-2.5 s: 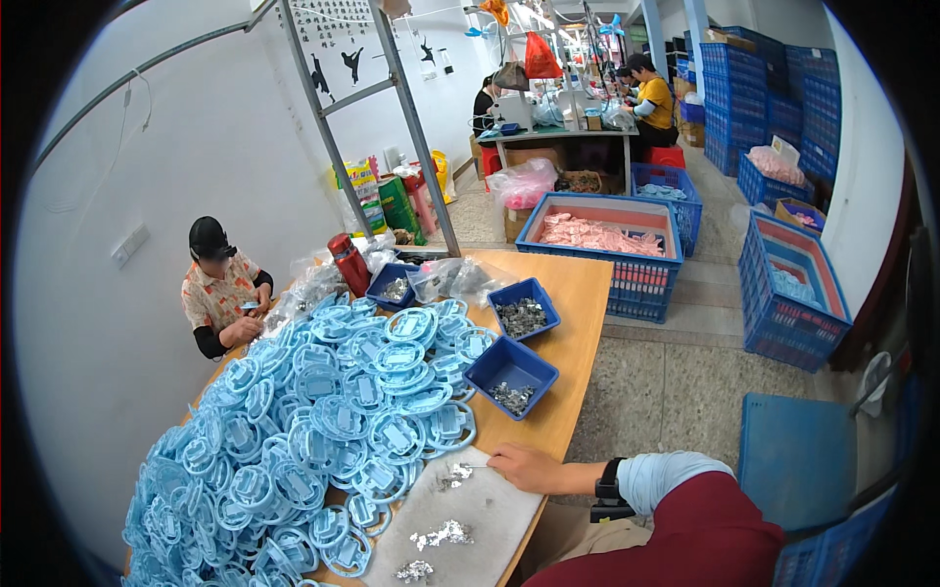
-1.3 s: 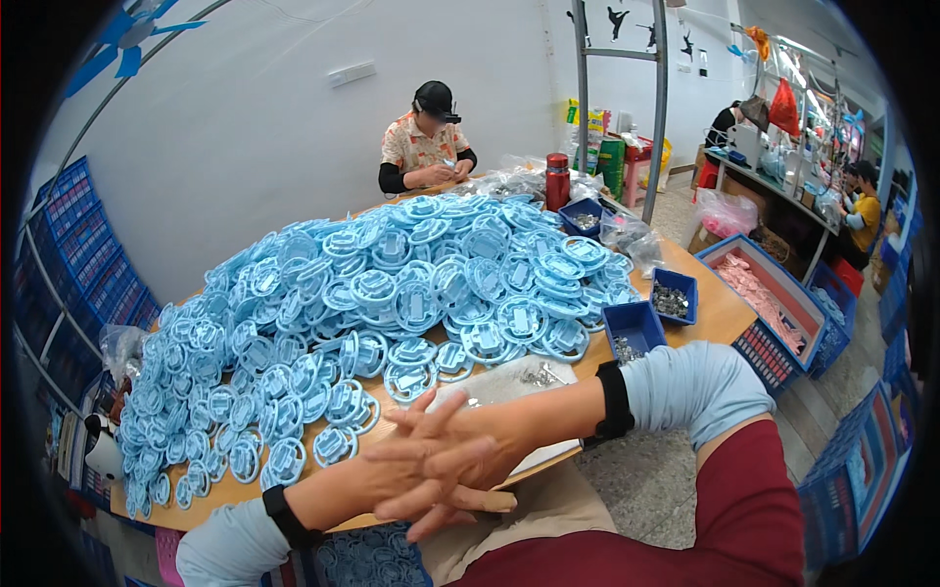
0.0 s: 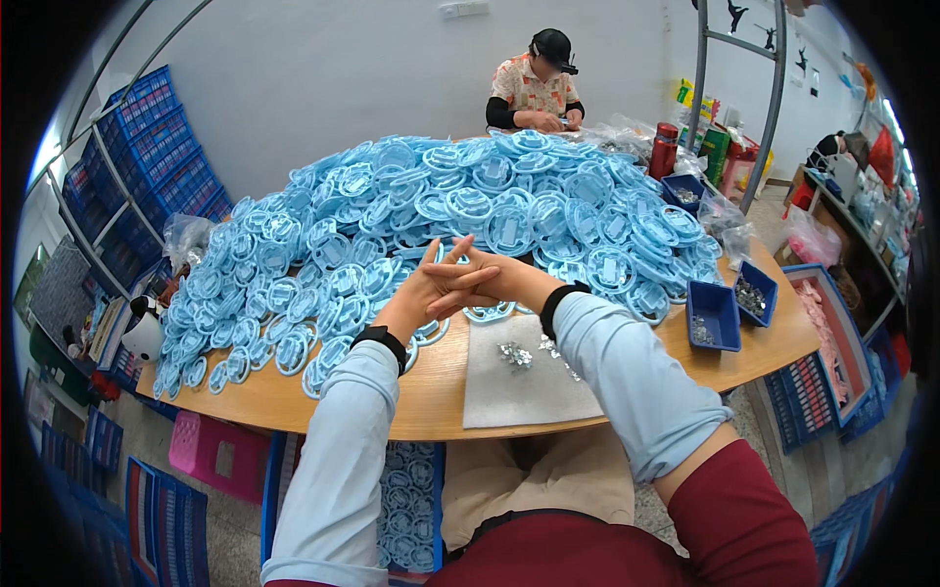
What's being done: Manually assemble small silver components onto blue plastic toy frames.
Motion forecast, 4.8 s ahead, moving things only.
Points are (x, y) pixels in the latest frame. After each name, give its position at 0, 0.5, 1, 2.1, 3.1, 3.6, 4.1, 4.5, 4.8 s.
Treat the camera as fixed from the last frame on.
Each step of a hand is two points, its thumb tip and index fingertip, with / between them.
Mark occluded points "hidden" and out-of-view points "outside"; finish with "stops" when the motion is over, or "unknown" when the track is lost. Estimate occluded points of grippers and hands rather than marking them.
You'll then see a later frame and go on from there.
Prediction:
light blue round plastic toy frame: hidden (325, 358) (325, 358) (325, 358) (325, 358) (325, 358) (325, 358) (331, 362) (359, 360)
light blue round plastic toy frame: hidden (307, 377) (307, 377) (307, 377) (307, 377) (307, 377) (307, 377) (310, 386) (336, 383)
left hand: (453, 306)/(491, 301) (275, 240)/(306, 177) (365, 347)/(359, 328) (459, 419)/(469, 400) (489, 467)/(497, 441) (326, 422)/(398, 353) (348, 370)/(334, 339) (353, 370)/(306, 346) (379, 369)/(350, 350)
right hand: (456, 283)/(425, 300) (597, 231)/(535, 176) (530, 305)/(519, 279) (403, 452)/(372, 379) (428, 477)/(392, 417) (593, 354)/(512, 296) (539, 349)/(535, 330) (564, 388)/(561, 374) (593, 398)/(589, 386)

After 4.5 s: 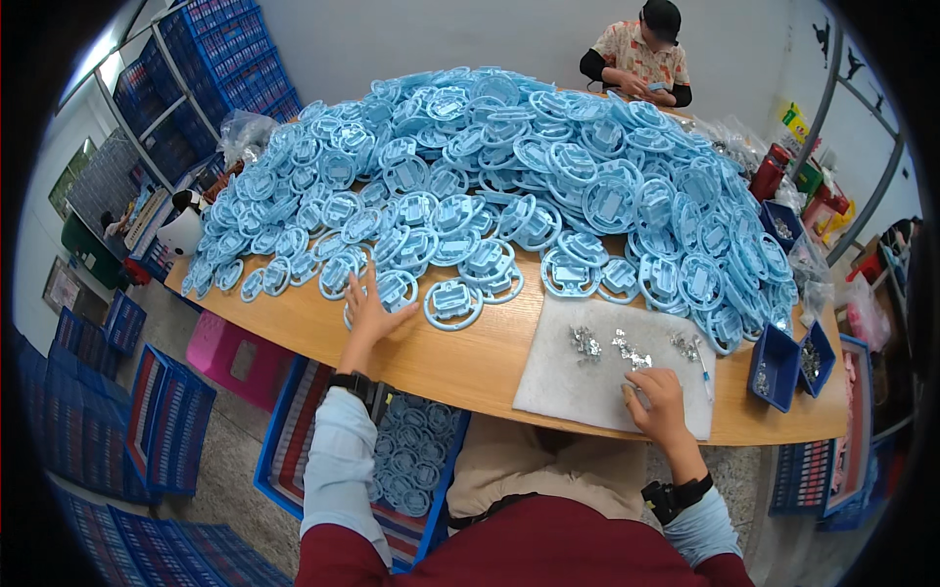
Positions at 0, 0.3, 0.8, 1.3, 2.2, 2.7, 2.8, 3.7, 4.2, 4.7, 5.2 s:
light blue round plastic toy frame: hidden hidden hidden hidden hidden hidden hidden hidden hidden (455, 234) (438, 313)
light blue round plastic toy frame: (394, 292) (425, 298) (458, 310) (458, 310) (458, 310) (458, 310) (458, 310) (458, 310) (458, 310) (458, 310) hidden
light blue round plastic toy frame: (364, 313) (393, 317) stops
light blue round plastic toy frame: (452, 304) (470, 307) (510, 320) stops
light blue round plastic toy frame: (338, 276) (338, 276) (338, 273) (378, 283) stops
light blue round plastic toy frame: hidden hidden hidden (335, 245) (335, 245) (349, 227) (371, 227) (492, 271) stops
light blue round plastic toy frame: hidden hidden hidden (338, 202) (338, 202) (338, 202) (338, 202) (438, 210) hidden hidden hidden
left hand: (415, 305)/(369, 267) (443, 311)/(416, 282) (405, 269)/(361, 243) (401, 285)/(377, 255) (401, 226)/(396, 219) (346, 239)/(346, 234) (358, 234)/(362, 233) (423, 228)/(414, 213) (497, 209)/(497, 196) (427, 224)/(432, 234) (407, 291)/(388, 271)
right hand: (629, 392)/(631, 378) (649, 410)/(650, 398) (652, 408)/(654, 396) (564, 438)/(558, 404) (539, 442)/(515, 398) (536, 441)/(509, 396) (536, 441)/(509, 396) (532, 441)/(503, 392) (528, 438)/(502, 389) stops

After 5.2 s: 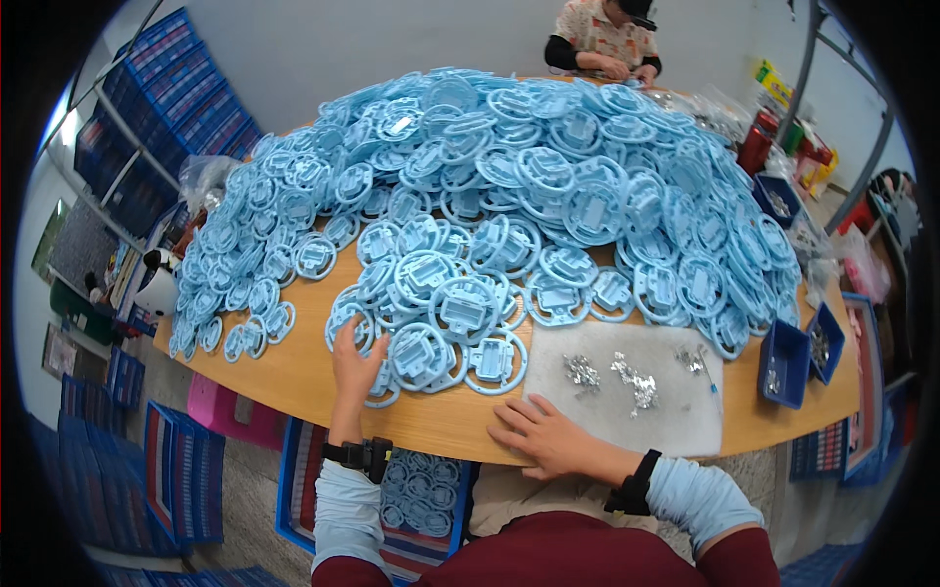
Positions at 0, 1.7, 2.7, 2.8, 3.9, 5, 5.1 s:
light blue round plastic toy frame: (417, 355) (379, 343) (507, 419) (506, 421) (532, 425) (552, 432) (553, 435)
thin metal hand tool: (709, 379) (710, 373) (702, 376) (703, 380) (624, 397) (615, 400) (617, 401)
left hand: (380, 338)/(357, 319) (381, 341)/(359, 330) (508, 417)/(496, 396) (507, 419)/(495, 398) (527, 432)/(519, 408) (545, 423)/(543, 414) (545, 425)/(544, 415)
right hand: (526, 470)/(494, 428) (711, 386)/(705, 367) (709, 405)/(704, 373) (709, 403)/(705, 371) (621, 405)/(624, 394) (612, 406)/(609, 396) (610, 406)/(606, 396)

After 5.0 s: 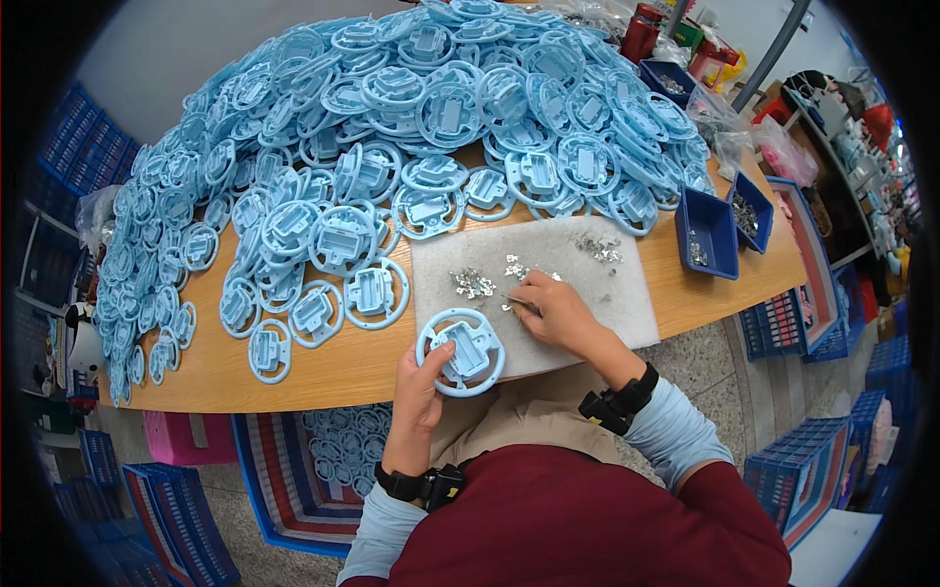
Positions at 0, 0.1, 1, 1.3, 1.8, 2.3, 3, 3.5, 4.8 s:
thin metal hand tool: (521, 302) (523, 302) (495, 331) (511, 323) (491, 319) (500, 324) (509, 260) (508, 266) (465, 312)
left hand: (449, 342)/(447, 334) (450, 345)/(448, 335) (464, 338)/(465, 330) (460, 339)/(460, 330) (467, 350)/(465, 337) (457, 356)/(454, 340) (444, 356)/(440, 335) (429, 340)/(430, 327) (452, 343)/(438, 323)
right hand: (520, 309)/(515, 300) (518, 309)/(511, 300) (489, 353)/(476, 329) (486, 344)/(475, 324) (478, 338)/(476, 317) (470, 343)/(474, 307) (522, 258)/(510, 257) (528, 256)/(528, 255) (456, 318)/(454, 306)

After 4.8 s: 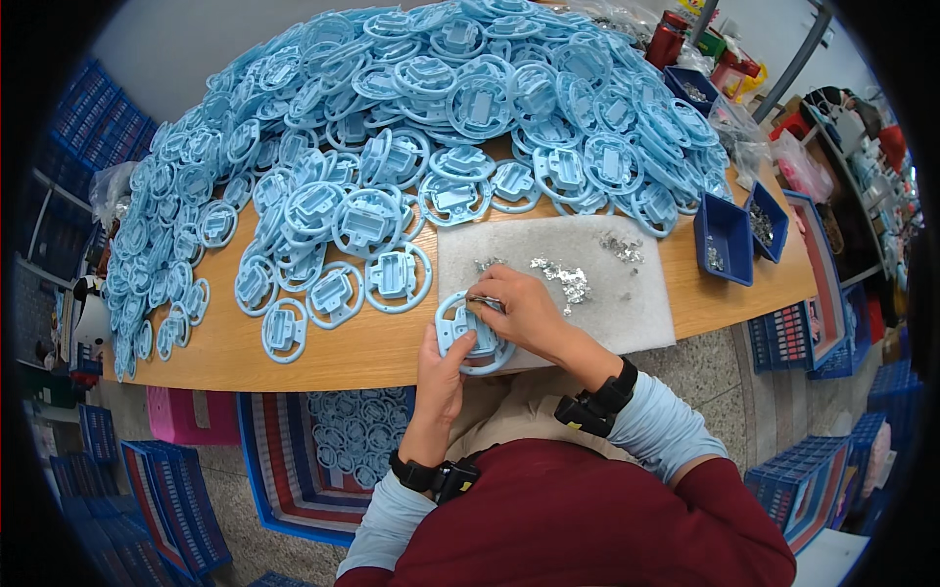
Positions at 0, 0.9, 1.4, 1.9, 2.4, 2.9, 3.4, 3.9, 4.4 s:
light blue round plastic toy frame: (474, 333) (467, 329) (465, 329) (465, 330) (464, 331) (466, 329) (464, 330) (462, 330) (495, 352)
thin metal hand tool: (486, 301) hidden hidden hidden hidden hidden hidden hidden (533, 329)
left hand: (471, 331)/(458, 311) (454, 325)/(448, 310) (453, 329)/(447, 309) (452, 328)/(449, 312) (452, 329)/(448, 312) (454, 328)/(450, 311) (452, 327)/(449, 311) (445, 326)/(444, 308) (471, 334)/(480, 331)
right hand: (477, 306)/(475, 294) (497, 329)/(483, 295) (496, 341)/(472, 310) (494, 348)/(473, 314) (495, 347)/(473, 314) (492, 349)/(474, 313) (492, 346)/(474, 313) (498, 332)/(486, 290) (529, 339)/(515, 307)

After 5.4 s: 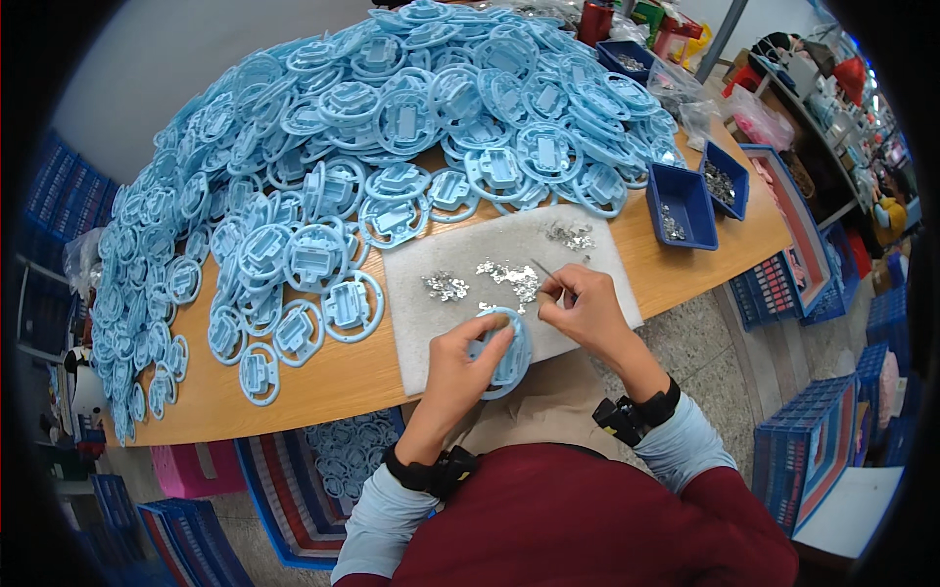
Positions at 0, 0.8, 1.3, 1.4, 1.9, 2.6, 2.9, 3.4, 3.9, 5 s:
light blue round plastic toy frame: (496, 354) (443, 352) (404, 354) (406, 360) (445, 360) (458, 362) (455, 361) (463, 365) (456, 379) (568, 383)
thin metal hand tool: (554, 279) (544, 283) (515, 303) (522, 299) (597, 255) (557, 279) (569, 267) (473, 334) (459, 331) (582, 370)
left hand: (507, 335)/(502, 320) (429, 326)/(432, 319) (376, 332)/(381, 323) (378, 337)/(383, 328) (419, 334)/(425, 328) (439, 335)/(444, 329) (435, 335)/(441, 329) (451, 331)/(458, 327) (444, 352)/(445, 350) (568, 347)/(564, 336)
right hand: (547, 303)/(550, 295) (531, 298)/(526, 293) (518, 316)/(512, 308) (523, 307)/(516, 298) (594, 261)/(595, 255) (559, 290)/(553, 277) (565, 280)/(562, 270) (473, 340)/(463, 327) (463, 354)/(455, 341) (591, 376)/(600, 369)

